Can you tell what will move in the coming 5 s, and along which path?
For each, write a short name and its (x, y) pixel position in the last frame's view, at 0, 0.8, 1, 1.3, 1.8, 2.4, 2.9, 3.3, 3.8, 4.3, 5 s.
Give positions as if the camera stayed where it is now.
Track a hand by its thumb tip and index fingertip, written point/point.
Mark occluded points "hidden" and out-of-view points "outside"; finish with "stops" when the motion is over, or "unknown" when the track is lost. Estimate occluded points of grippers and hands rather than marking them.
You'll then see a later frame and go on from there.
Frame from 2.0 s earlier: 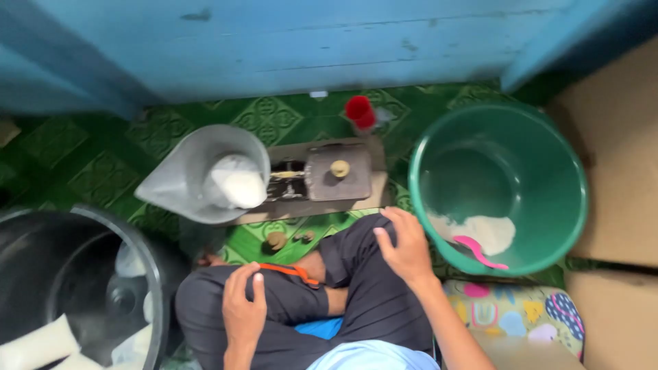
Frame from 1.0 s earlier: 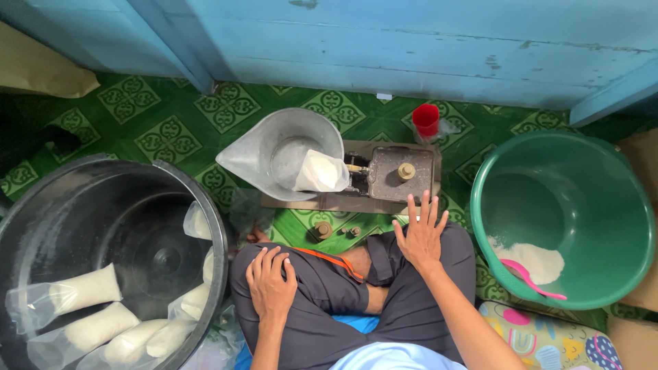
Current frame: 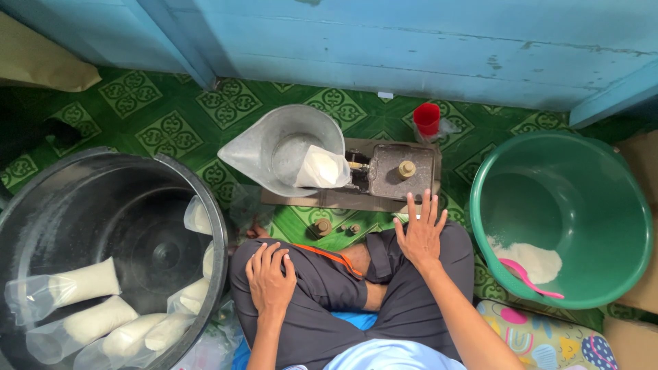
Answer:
pink plastic spoon: (527, 280) (527, 280) (527, 280) (527, 280) (527, 280) (527, 280) (527, 280) (538, 246) (538, 246) (562, 254) (540, 210)
left hand: (286, 258)/(284, 252) (286, 257)/(284, 252) (286, 257)/(284, 252) (285, 258)/(284, 251) (287, 255)/(286, 250) (285, 253)/(285, 248) (281, 254)/(281, 250) (271, 264)/(274, 261) (265, 266)/(267, 264) (270, 259)/(270, 258) (277, 262)/(277, 256)
right hand: (396, 221)/(411, 194) (396, 219)/(411, 193) (396, 220)/(411, 193) (397, 220)/(412, 194) (402, 218)/(413, 208) (468, 239)/(476, 234) (539, 299)/(541, 278) (553, 249)/(550, 246) (579, 248)/(568, 245) (625, 278)/(609, 267) (622, 244)/(608, 226)

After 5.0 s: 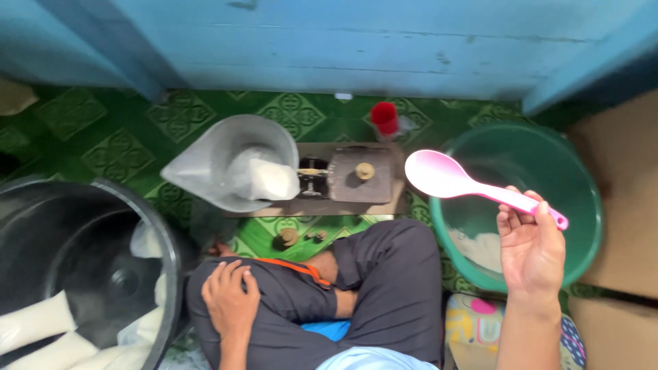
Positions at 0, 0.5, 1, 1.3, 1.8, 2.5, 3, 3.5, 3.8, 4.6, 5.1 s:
pink plastic spoon: (475, 187) (365, 173) (344, 178) (347, 178) (345, 183) (336, 186) (361, 170) (374, 173) (378, 175) (334, 197) (333, 194)
right hand: (541, 206)/(529, 192) (408, 183)/(401, 169) (378, 186)/(374, 173) (379, 188)/(376, 174) (372, 194)/(370, 180) (363, 198)/(362, 183) (400, 182)/(396, 168) (416, 188)/(411, 174) (420, 191)/(416, 176) (357, 217)/(359, 199) (355, 214)/(358, 199)

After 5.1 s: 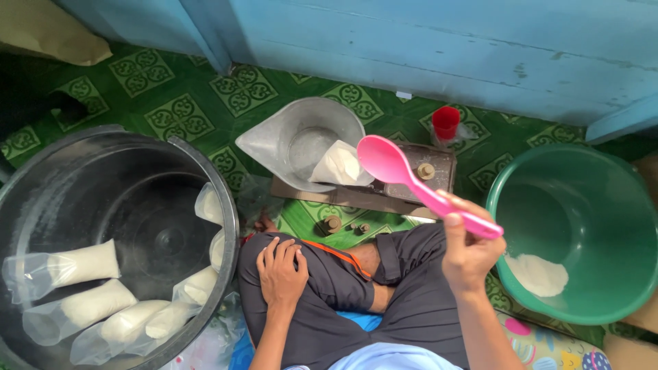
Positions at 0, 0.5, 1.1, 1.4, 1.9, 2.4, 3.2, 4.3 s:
pink plastic spoon: (419, 188) (502, 185) (593, 257) (566, 253) (562, 245) (553, 246) (561, 247) (566, 209)
right hand: (448, 214)/(455, 200) (555, 221)/(555, 202) (612, 276)/(615, 268) (582, 265)/(579, 257) (584, 256)/(580, 250) (574, 254)/(569, 250) (594, 256)/(582, 255) (638, 249)/(628, 227)

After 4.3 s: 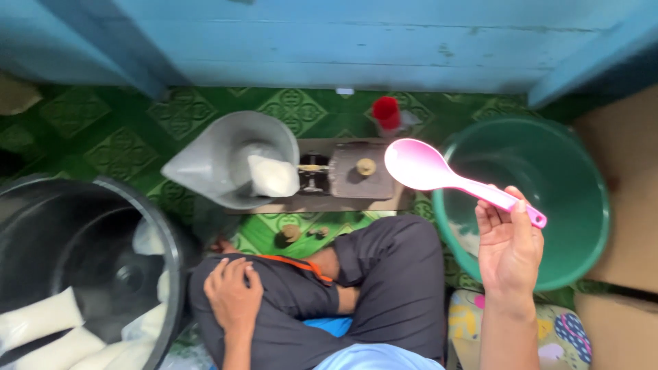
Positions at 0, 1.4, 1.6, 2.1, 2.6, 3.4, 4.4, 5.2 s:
pink plastic spoon: (460, 182) (337, 188) (338, 187) (338, 187) (338, 185) (357, 172) (515, 223) (475, 251)
left hand: (246, 269)/(246, 264) (244, 278)/(240, 271) (243, 277)/(240, 270) (245, 274)/(241, 269) (243, 274)/(241, 268) (243, 272)/(241, 267) (246, 266)/(247, 260) (231, 279)/(233, 275)
right hand: (518, 206)/(510, 188) (348, 205)/(350, 192) (347, 204)/(349, 191) (349, 204)/(351, 191) (347, 202)/(349, 189) (384, 185)/(383, 171) (550, 247)/(555, 238) (488, 262)/(480, 252)

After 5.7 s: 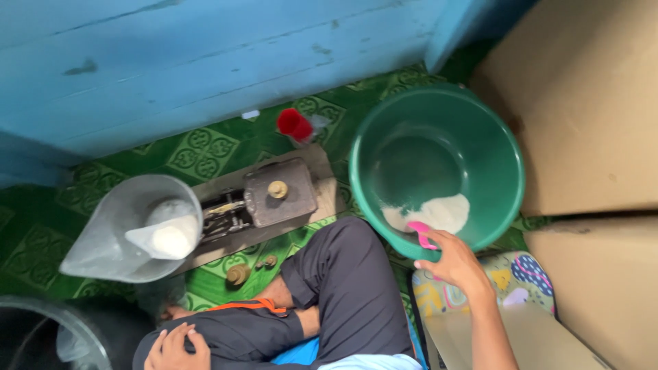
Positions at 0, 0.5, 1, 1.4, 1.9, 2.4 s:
right hand: (422, 268)/(423, 235) (353, 246)/(353, 207) (189, 242)/(188, 222) (168, 231)/(166, 225) (166, 227)/(168, 220) (168, 226)/(168, 222)

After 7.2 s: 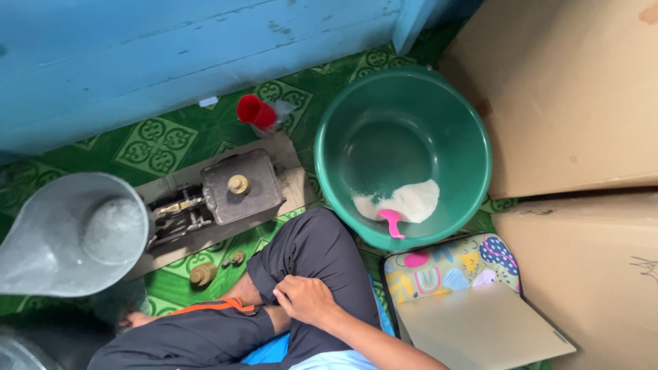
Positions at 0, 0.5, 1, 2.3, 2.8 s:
right hand: (280, 291)/(283, 291) (279, 284)/(284, 285) (279, 314)/(279, 306) (237, 340)/(237, 317) (219, 286)/(250, 259)

